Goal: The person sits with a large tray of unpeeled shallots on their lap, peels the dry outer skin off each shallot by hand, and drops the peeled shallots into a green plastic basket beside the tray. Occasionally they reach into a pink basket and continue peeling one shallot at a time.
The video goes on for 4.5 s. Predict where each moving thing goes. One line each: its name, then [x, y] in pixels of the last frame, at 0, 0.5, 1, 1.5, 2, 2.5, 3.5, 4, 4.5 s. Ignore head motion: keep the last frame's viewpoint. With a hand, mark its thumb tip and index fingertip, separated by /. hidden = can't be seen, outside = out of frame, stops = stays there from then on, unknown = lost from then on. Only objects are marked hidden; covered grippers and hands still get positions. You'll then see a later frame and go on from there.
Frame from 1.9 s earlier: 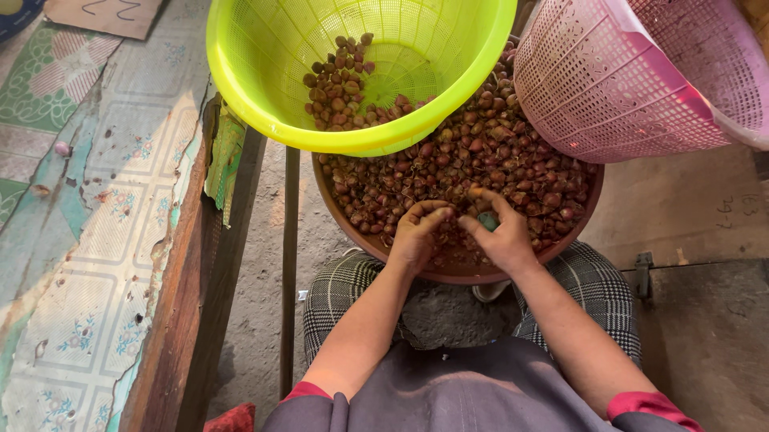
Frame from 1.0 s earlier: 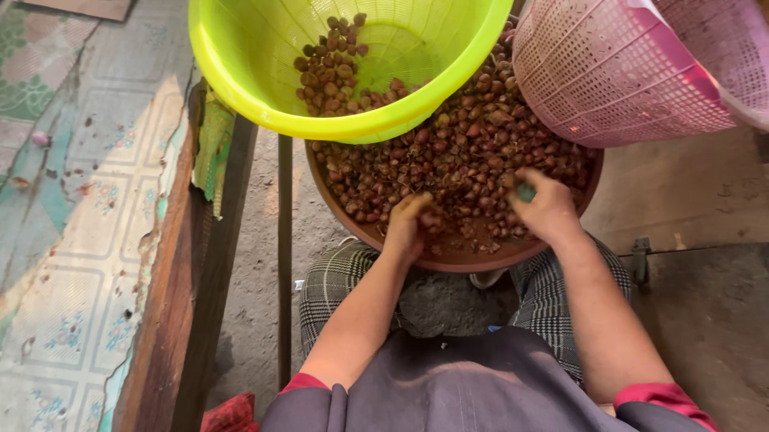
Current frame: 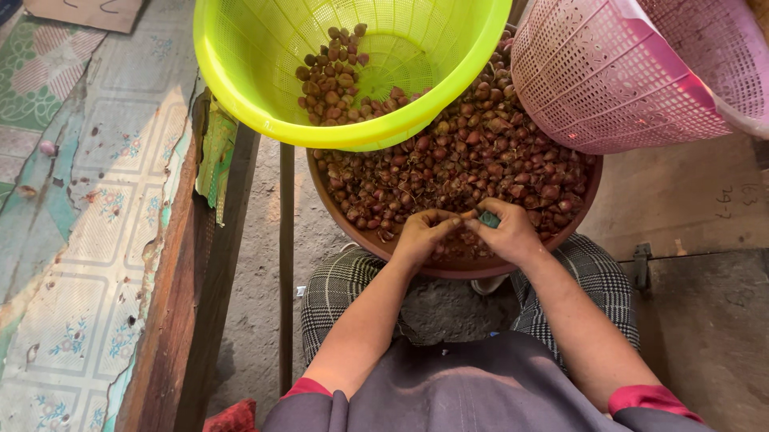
small knife with teal handle: [488, 218] [488, 218] [485, 232] [477, 223] [476, 223] [476, 229] [489, 210] [490, 207] [477, 241]
left hand: [458, 221]/[458, 221] [456, 218]/[456, 211] [454, 216]/[454, 201] [448, 212]/[453, 207] [452, 217]/[454, 214] [447, 213]/[454, 212] [452, 220]/[457, 226] [457, 224]/[462, 229] [454, 220]/[450, 221]
right hand: [466, 223]/[475, 219] [466, 223]/[469, 216] [476, 211]/[469, 190] [467, 225]/[459, 203] [465, 223]/[457, 210] [467, 219]/[456, 202] [463, 220]/[472, 178] [465, 215]/[469, 182] [469, 219]/[458, 214]

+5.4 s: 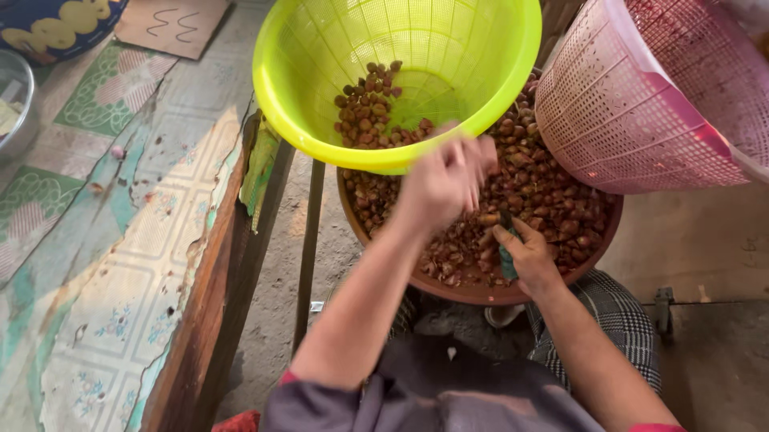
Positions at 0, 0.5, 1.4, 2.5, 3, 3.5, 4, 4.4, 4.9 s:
small knife with teal handle: [507, 250] [501, 249] [489, 248] [493, 254] [519, 227] [502, 235] [492, 246] [501, 257] [500, 254]
left hand: [472, 151]/[476, 160] [482, 216]/[478, 200] [462, 234]/[462, 227] [470, 255]/[473, 248] [468, 247]/[469, 241] [471, 241]/[471, 239] [468, 237]/[465, 235] [464, 233]/[464, 234] [464, 232]/[469, 226]
right hand: [495, 225]/[489, 217] [488, 254]/[489, 237] [484, 250]/[481, 228] [474, 251]/[476, 251] [498, 228]/[507, 207] [482, 236]/[485, 226] [488, 238]/[478, 227] [495, 266]/[502, 242] [494, 243]/[487, 223]

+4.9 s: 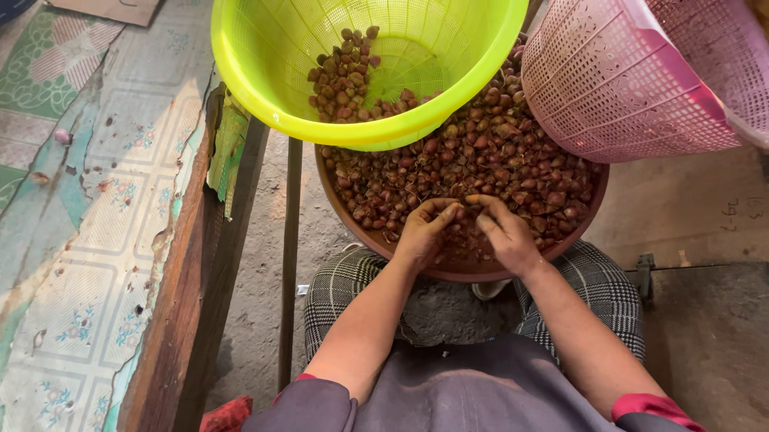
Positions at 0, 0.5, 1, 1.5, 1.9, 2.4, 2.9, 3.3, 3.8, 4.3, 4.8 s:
left hand: [450, 207]/[455, 201] [460, 219]/[459, 217] [458, 220]/[463, 213] [449, 211]/[450, 205] [463, 221]/[454, 209] [455, 221]/[454, 205] [452, 220]/[445, 205] [452, 217]/[449, 201] [453, 217]/[443, 209] [451, 214]/[443, 206] [456, 215]/[457, 209]

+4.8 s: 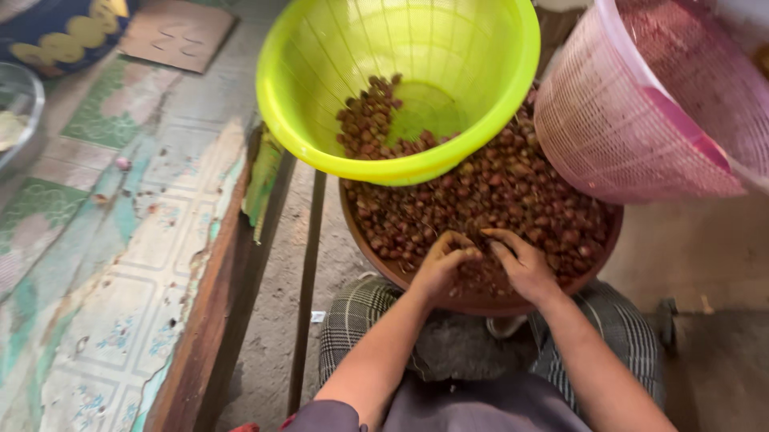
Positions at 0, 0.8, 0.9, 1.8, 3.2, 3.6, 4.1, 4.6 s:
small reddish shallot: hidden hidden hidden [484, 228] [473, 251] [471, 245] [474, 249] [478, 252]
left hand: [471, 249]/[472, 243] [502, 221]/[501, 202] [486, 244]/[488, 229] [479, 237]/[480, 214] [475, 264]/[472, 245] [471, 264]/[469, 240] [468, 250]/[470, 243] [478, 256]/[475, 248]
right hand: [496, 244]/[489, 232] [487, 250]/[493, 233] [485, 242]/[496, 226] [507, 251]/[504, 226] [475, 252]/[485, 254] [472, 254]/[485, 232] [473, 266]/[482, 247] [482, 249]/[484, 246]

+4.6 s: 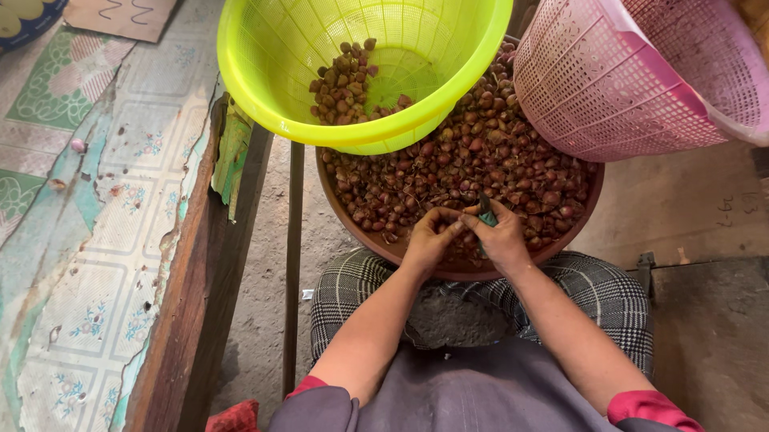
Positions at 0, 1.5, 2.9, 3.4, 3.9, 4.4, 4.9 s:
small knife with teal handle: [487, 214] [459, 224] [492, 220] [474, 232] [508, 205] [496, 241] [505, 211]
left hand: [463, 223]/[460, 217] [436, 205]/[444, 197] [430, 216]/[439, 206] [441, 222]/[443, 213] [456, 219]/[459, 215] [462, 226]/[460, 225] [468, 220]/[470, 219]
right hand: [466, 217]/[469, 213] [448, 219]/[451, 202] [485, 233]/[489, 214] [462, 244]/[464, 224] [491, 214]/[495, 200] [507, 249]/[503, 233] [478, 223]/[484, 198]

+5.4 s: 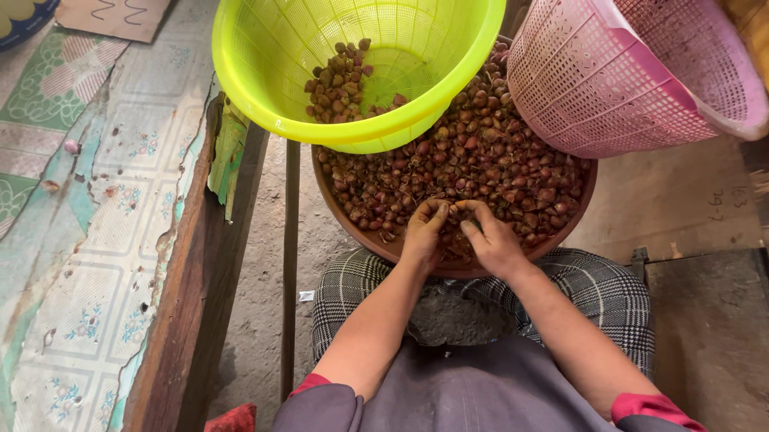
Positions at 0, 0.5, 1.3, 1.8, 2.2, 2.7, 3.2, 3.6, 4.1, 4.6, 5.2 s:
small knife with teal handle: [473, 222] [473, 217] [501, 210] [490, 207] [488, 239] stops
handful of dry shallot skins: hidden hidden [449, 234] [449, 234] [435, 233] [494, 209] [661, 31] hidden hidden hidden hidden
left hand: [444, 204]/[446, 206] [452, 209]/[450, 208] [450, 123]/[449, 99] [423, 234]/[427, 221] [421, 216]/[420, 204] [422, 213]/[415, 198] [457, 214]/[457, 195] [435, 224]/[443, 214] [440, 221]/[451, 206] [432, 222]/[437, 203] [415, 215]/[415, 208]
right hand: [467, 223]/[464, 204] [468, 219]/[465, 205] [487, 212]/[500, 193] [486, 221]/[495, 187] [431, 257]/[431, 221] [486, 203]/[486, 199] outside [471, 234]/[466, 217] [470, 206]/[463, 193] [471, 223]/[474, 214] [427, 258]/[425, 237]

